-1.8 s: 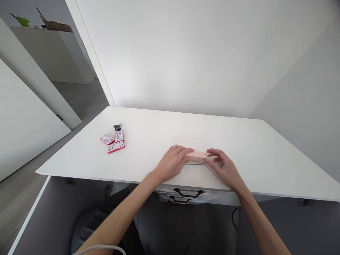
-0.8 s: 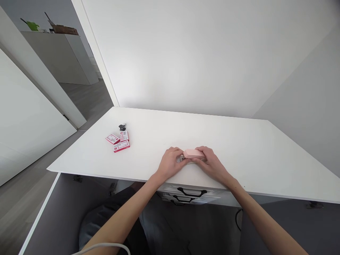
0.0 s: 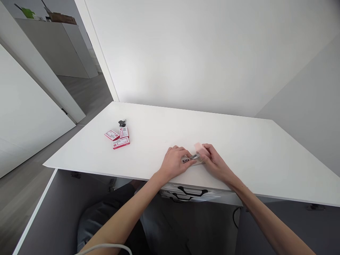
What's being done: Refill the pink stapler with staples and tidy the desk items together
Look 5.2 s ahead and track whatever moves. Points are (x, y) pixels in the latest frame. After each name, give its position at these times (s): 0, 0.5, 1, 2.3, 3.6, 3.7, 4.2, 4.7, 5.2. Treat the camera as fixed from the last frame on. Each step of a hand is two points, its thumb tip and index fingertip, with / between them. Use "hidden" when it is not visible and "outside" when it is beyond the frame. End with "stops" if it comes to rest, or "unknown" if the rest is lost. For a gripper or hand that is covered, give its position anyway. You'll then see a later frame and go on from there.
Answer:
red and white staple box: (121, 142) (121, 142) (121, 142) (121, 142) (126, 147) (131, 149) (156, 148) (177, 160) (178, 160)
left hand: (196, 161)/(191, 161) (197, 161)/(195, 159) (199, 167)/(193, 159) (181, 153)/(183, 145) (127, 149)/(121, 147) (131, 152)/(125, 149) (149, 152)/(152, 148) (177, 166)/(171, 154) (178, 167)/(173, 155)
right hand: (201, 154)/(200, 151) (206, 152)/(201, 150) (210, 148)/(204, 145) (210, 145)/(211, 142) (222, 149)/(223, 143) (222, 149)/(222, 144) (206, 158)/(201, 158) (192, 165)/(187, 159) (188, 164)/(183, 162)

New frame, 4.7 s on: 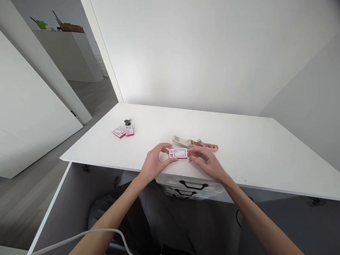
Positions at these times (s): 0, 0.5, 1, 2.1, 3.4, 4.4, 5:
red and white staple box: (178, 153) (179, 153) (183, 151) (182, 153) (182, 152) (181, 153) (187, 152)
left hand: (178, 158)/(172, 148) (179, 160)/(175, 149) (172, 155)/(174, 148) (169, 155)/(176, 148) (173, 156)/(176, 151) (169, 156)/(176, 152) (177, 156)/(178, 155)
right hand: (192, 157)/(187, 152) (188, 156)/(184, 155) (194, 153)/(191, 153) (196, 155)/(190, 158) (193, 154)/(191, 155) (194, 155)/(190, 158) (196, 154)/(197, 152)

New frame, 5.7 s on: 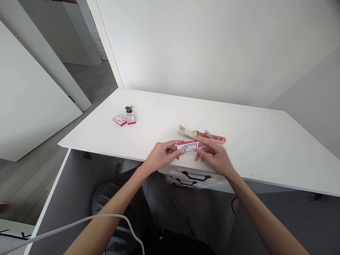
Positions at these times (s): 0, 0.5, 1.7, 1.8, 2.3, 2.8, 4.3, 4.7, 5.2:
red and white staple box: (188, 146) (189, 145) (191, 145) (191, 145) (190, 147) (191, 148) (134, 128) stops
silver strip of staples: (177, 153) (177, 153) (177, 153) (177, 153) (177, 153) hidden (183, 152) (197, 145) (235, 144)
left hand: (186, 151)/(186, 142) (185, 155)/(182, 137) (181, 149)/(182, 139) (179, 144)/(182, 140) (181, 146)/(175, 146) (181, 148)/(180, 149) (181, 157)/(181, 151) (189, 152)/(188, 148) (221, 152)/(221, 146)
right hand: (197, 150)/(193, 139) (198, 147)/(194, 138) (196, 150)/(194, 140) (196, 151)/(194, 140) (195, 153)/(194, 142) (193, 154)/(193, 143) (242, 148)/(239, 149) (245, 147)/(240, 147) (219, 147)/(207, 152)

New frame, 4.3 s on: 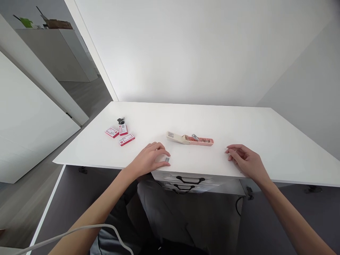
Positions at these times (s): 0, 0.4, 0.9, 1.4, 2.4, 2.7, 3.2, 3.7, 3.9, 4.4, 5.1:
silver strip of staples: (167, 160) (173, 154) (198, 153) (200, 148) (188, 133) (187, 134) (188, 134) hidden hidden hidden hidden
left hand: (171, 164)/(171, 158) (176, 159)/(176, 154) (202, 157)/(202, 151) (195, 154)/(193, 137) (176, 151)/(175, 140) (176, 151)/(174, 141) unknown
right hand: (229, 150)/(228, 151) (229, 148)/(227, 149) (201, 152)/(192, 157) (201, 147)/(197, 150) (191, 135)/(192, 137) (192, 135)/(192, 137) (191, 135)/(192, 138) (193, 138)/(195, 134) (200, 141)/(202, 136) (196, 135)/(197, 131) (182, 133)/(185, 129)

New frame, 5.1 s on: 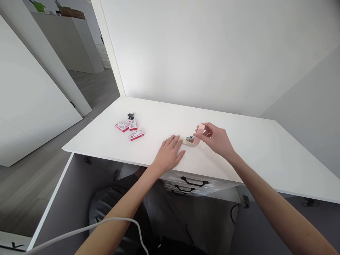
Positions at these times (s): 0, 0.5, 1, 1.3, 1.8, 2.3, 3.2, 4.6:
pink stapler: (194, 138) (187, 136) (180, 138) (180, 138) (191, 140) (211, 142) stops
red and white staple box: (136, 135) (136, 135) (136, 135) (136, 135) (138, 135) (176, 143) (202, 145) (202, 145)
red and white staple box: (122, 127) (122, 127) (122, 127) (122, 127) (122, 127) (122, 127) (122, 127) (146, 130)
red and white staple box: (133, 125) (133, 125) (133, 125) (133, 125) (133, 125) (133, 125) (133, 125) (155, 129)
left hand: (184, 151)/(183, 141) (182, 152)/(180, 139) (178, 149)/(172, 138) (177, 149)/(172, 138) (142, 144)/(139, 134) (181, 156)/(184, 143) (180, 142)/(182, 134) (158, 134)/(152, 121)
right hand: (195, 133)/(197, 130) (186, 134)/(189, 135) (180, 139)/(187, 141) (182, 141)/(182, 135) (196, 149)/(200, 146) (210, 151)/(215, 145) (209, 152)/(212, 146) (207, 151)/(211, 146)

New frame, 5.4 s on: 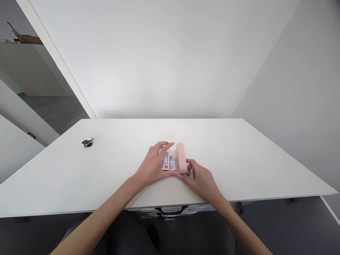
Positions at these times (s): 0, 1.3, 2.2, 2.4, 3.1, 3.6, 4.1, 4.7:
red and white staple box: (166, 162) (173, 161) stops
small black staple remover: (88, 142) (88, 142) (88, 142) (88, 142) (87, 142) (146, 143) (164, 147) (171, 150)
left hand: (181, 176)/(175, 144) (174, 175)/(167, 147) (173, 175)/(168, 148) (174, 177)/(168, 147) (90, 140)/(85, 139) (150, 143)/(148, 143) (168, 149)/(167, 145) (166, 142)/(168, 146)

